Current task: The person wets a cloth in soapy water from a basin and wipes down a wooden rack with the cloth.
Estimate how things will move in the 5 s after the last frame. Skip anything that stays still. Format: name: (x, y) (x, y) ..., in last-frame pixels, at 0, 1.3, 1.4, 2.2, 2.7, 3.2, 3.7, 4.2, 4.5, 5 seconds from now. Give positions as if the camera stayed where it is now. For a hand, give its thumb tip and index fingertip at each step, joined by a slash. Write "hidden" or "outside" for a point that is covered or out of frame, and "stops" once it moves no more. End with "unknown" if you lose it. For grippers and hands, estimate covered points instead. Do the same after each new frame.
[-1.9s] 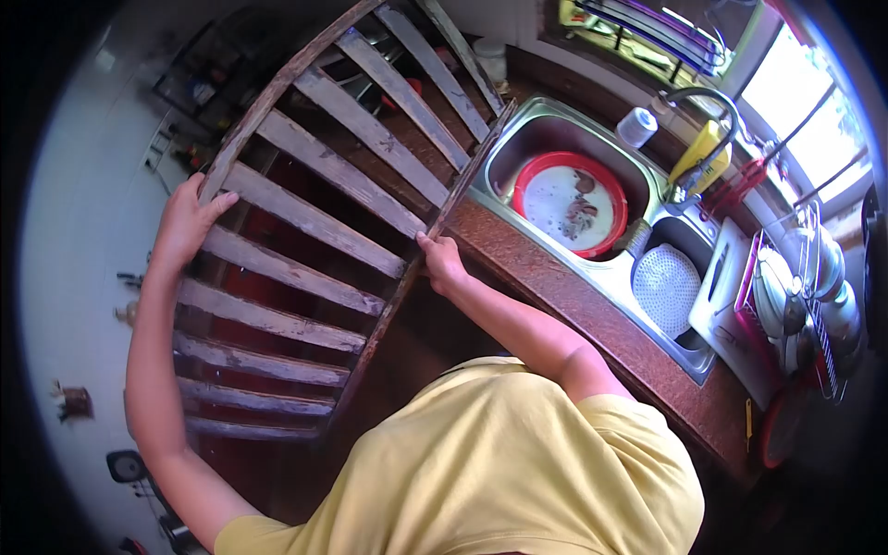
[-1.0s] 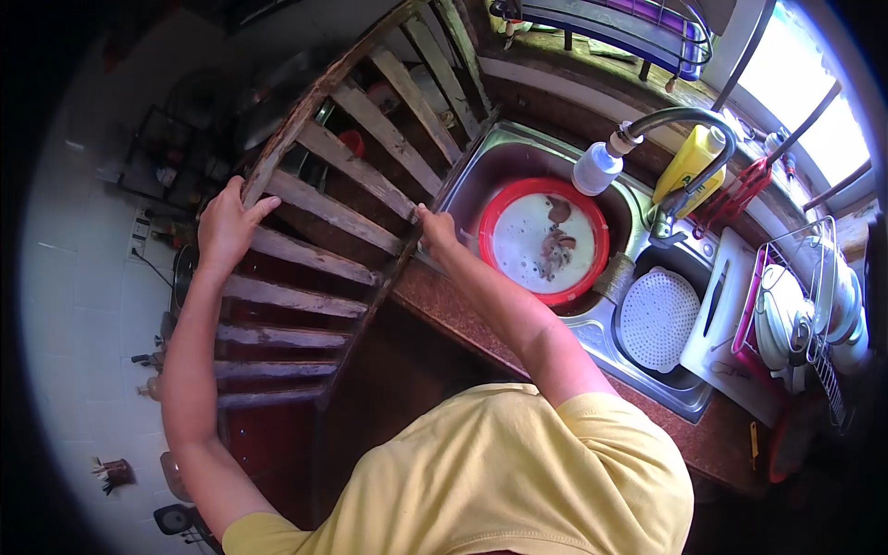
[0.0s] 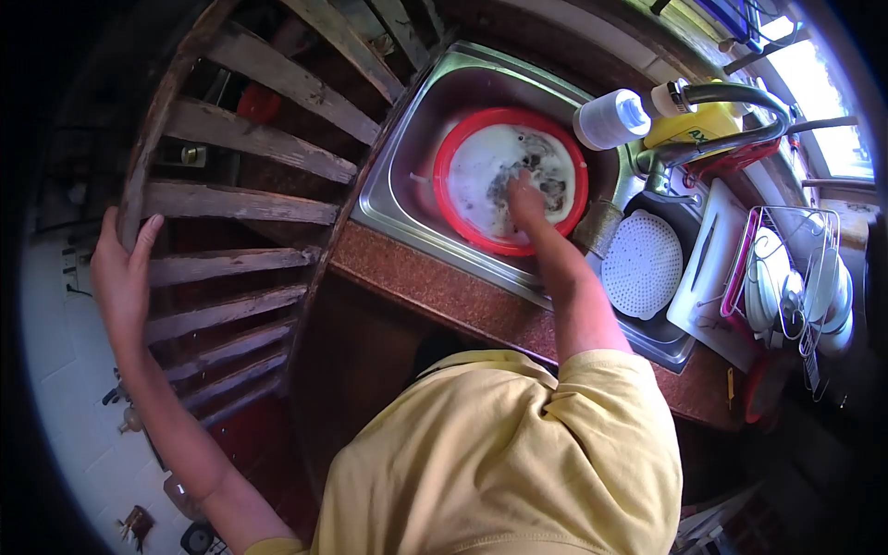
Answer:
wooden slatted rack: (243, 201) (246, 209) (246, 208) (246, 209) (245, 212) (245, 207) (230, 219) (271, 258) (277, 264) (281, 274)
beige cloth: (522, 185) (507, 185) (501, 184) (488, 211) (483, 210) (477, 225) (481, 232) (489, 239) stops
left hand: (152, 213)/(127, 206) (150, 225)/(127, 217) (150, 223)/(129, 215) (149, 225)/(123, 217) (149, 227)/(118, 220) (154, 223)/(127, 218) (156, 232)/(121, 221) (178, 347)/(153, 334) (186, 361)/(146, 329) (202, 283)/(186, 192)
right hand: (506, 195)/(512, 187) (505, 180)/(525, 174) (509, 190)/(520, 175) (477, 227)/(480, 226) (471, 211)/(475, 218) (464, 234)/(472, 223) (474, 239)/(470, 225) (469, 243)/(472, 240) (465, 238)/(475, 243) (474, 234)/(479, 240)

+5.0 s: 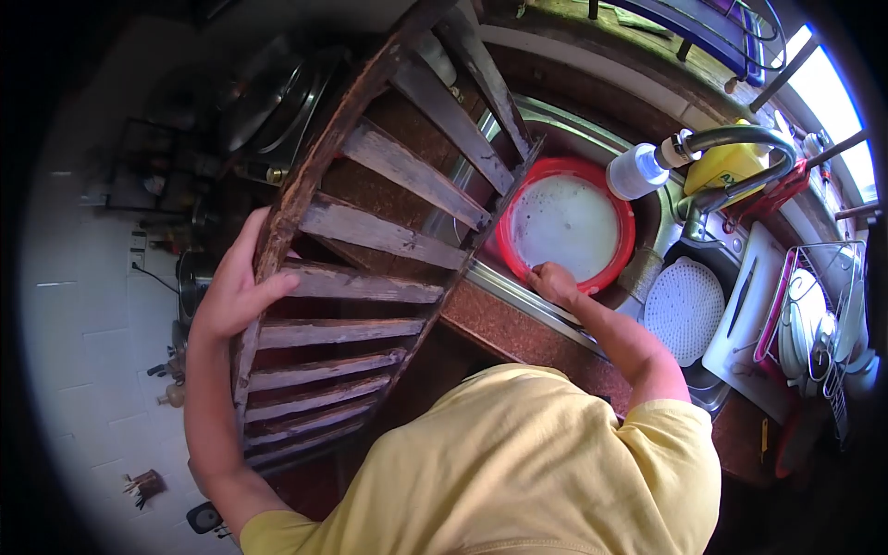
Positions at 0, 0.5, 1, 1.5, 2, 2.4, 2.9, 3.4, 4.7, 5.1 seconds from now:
wooden slatted rack: (361, 283) (346, 298) (334, 294) (334, 293) (342, 290) (344, 288) (355, 281) (353, 279) (363, 278) (375, 273)
beige cloth: (541, 273) (309, 257) (387, 22) (317, 81) (377, 87) outside (458, 6) (480, 92) (515, 117) (552, 163)
left hand: (300, 278)/(290, 211) (299, 274)/(294, 210) (269, 294)/(257, 232) (272, 297)/(252, 233) (273, 296)/(249, 230) (281, 293)/(265, 224) (289, 282)/(278, 216) (283, 276)/(270, 217) (283, 270)/(272, 211) (294, 268)/(282, 197)
right hand: (528, 275)/(533, 281) (329, 301)/(292, 265) (372, 1)/outside (296, 60)/(311, 48) (359, 100)/(375, 88) outside outside (483, 79)/(489, 76) (507, 116)/(511, 110) (542, 152)/(534, 140)

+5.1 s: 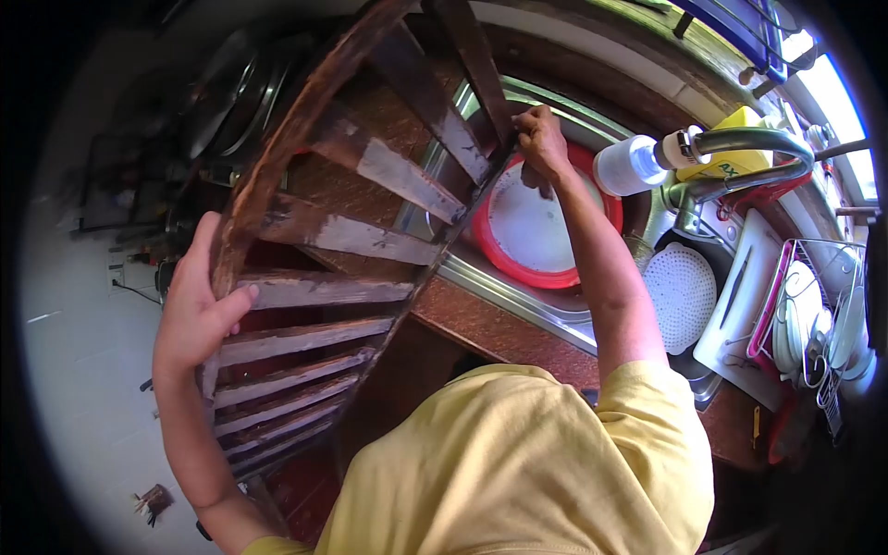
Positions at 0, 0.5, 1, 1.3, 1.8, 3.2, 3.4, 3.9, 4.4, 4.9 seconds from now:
wooden slatted rack: (333, 289) (329, 289) (322, 297) (324, 295) (320, 291) (313, 289) (314, 290) (309, 290) (307, 299) (315, 296)
beige cloth: (531, 146) (490, 158) (487, 161) (499, 144) (482, 117) (413, 29) (419, 19) outside outside outside
left hand: (244, 293)/(227, 212) (245, 289)/(226, 211) (243, 299)/(226, 231) (243, 298)/(220, 225) (243, 300)/(223, 234) (238, 295)/(219, 234) (241, 298)/(222, 238) (238, 297)/(216, 255) stops
right hand: (520, 135)/(512, 121) (485, 168)/(483, 149) (481, 158)/(477, 153) (493, 119)/(495, 107) (466, 125)/(486, 88) (414, 27)/(408, 20) (417, 12)/(411, 8) outside outside outside

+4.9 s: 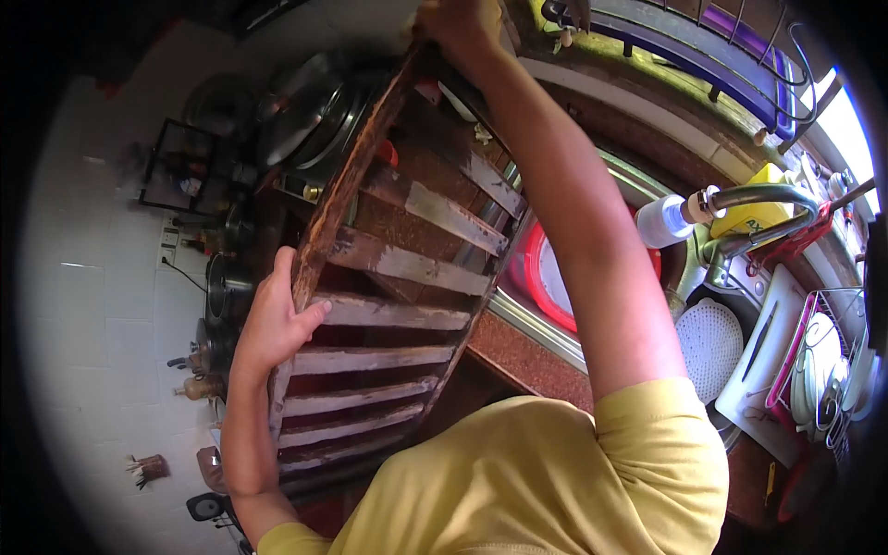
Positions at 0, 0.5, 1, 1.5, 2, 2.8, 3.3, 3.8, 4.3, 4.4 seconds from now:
beige cloth: (441, 25) (530, 168) (556, 169) (526, 200) (509, 228) (502, 190) (435, 155) (413, 135) (521, 188) (535, 189)
left hand: (324, 305)/(306, 264) (319, 302)/(303, 251) (321, 304)/(311, 257) (314, 310)/(296, 258) (317, 305)/(292, 248) (317, 298)/(298, 241) (317, 297)/(299, 246) (323, 301)/(306, 248) (317, 296)/(299, 242) (317, 300)/(299, 243)
right hand: (428, 0)/(439, 2) (531, 160)/(535, 154) (564, 154)/(554, 154) (528, 193)/(531, 192) (509, 233)/(517, 217) (500, 199)/(503, 174) (441, 154)/(447, 129) (411, 135)/(425, 98) (515, 194)/(516, 176) (549, 167)/(517, 159)

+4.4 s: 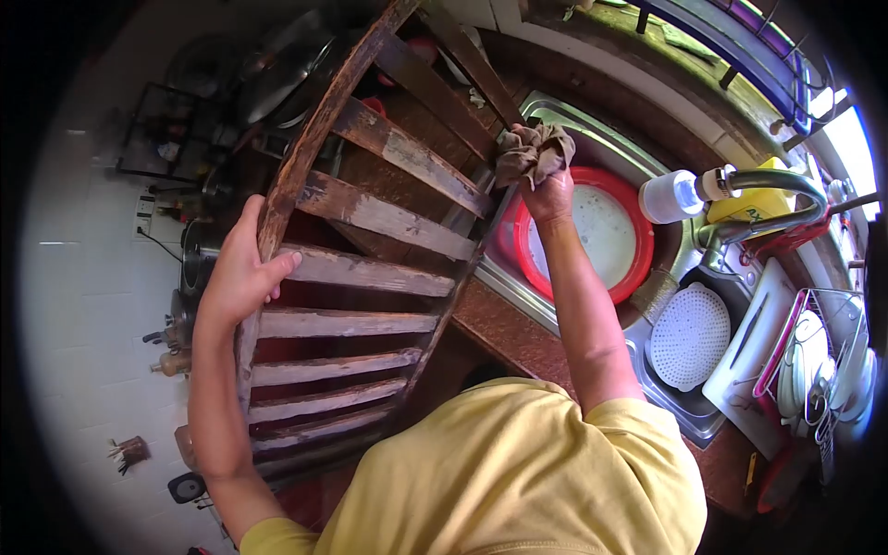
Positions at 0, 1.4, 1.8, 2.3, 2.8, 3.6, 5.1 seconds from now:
wooden slatted rack: (368, 272) (371, 278) (367, 282) (363, 278) (362, 277) (374, 275) (384, 287)
beige cloth: (534, 153) (504, 102) (333, 110) (467, 213) (361, 167) (384, 193) (496, 249)
left hand: (292, 259)/(275, 197) (303, 262)/(285, 195) (300, 260)/(285, 211) (299, 256)/(276, 194) (299, 258)/(282, 201) (300, 254)/(282, 202) (314, 260)/(304, 205)
right hand: (551, 131)/(517, 120) (496, 96)/(512, 72) (381, 80)/(390, 46) (462, 200)/(471, 181) (369, 143)/(370, 129) (402, 173)/(403, 159) (502, 247)/(502, 236)

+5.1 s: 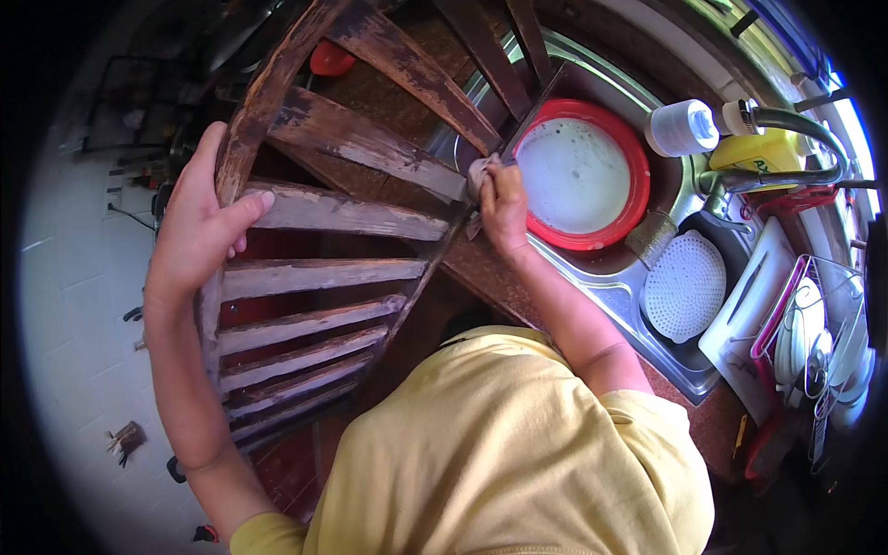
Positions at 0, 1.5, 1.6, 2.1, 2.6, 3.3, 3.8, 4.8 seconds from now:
wooden slatted rack: (350, 219) (312, 232) (308, 234) (307, 228) (326, 211) (341, 210) (336, 215) (290, 234)
beige cloth: (481, 180) (259, 105) (287, 134) (393, 153) (444, 181) (403, 166) (470, 181) (347, 161)
left hand: (265, 193)/(255, 133) (253, 146)/(251, 142) (233, 134)/(249, 152) (232, 136)/(238, 128) (218, 135)/(240, 136) (211, 135)/(235, 154) (228, 132)/(243, 145) (182, 152)/(243, 164)
right hand: (488, 178)/(487, 166) (253, 130)/(268, 99) (282, 145)/(291, 114) (367, 137)/(378, 131) (431, 175)/(437, 164) (360, 171)/(370, 147) (466, 179)/(470, 170) (339, 119)/(351, 118)

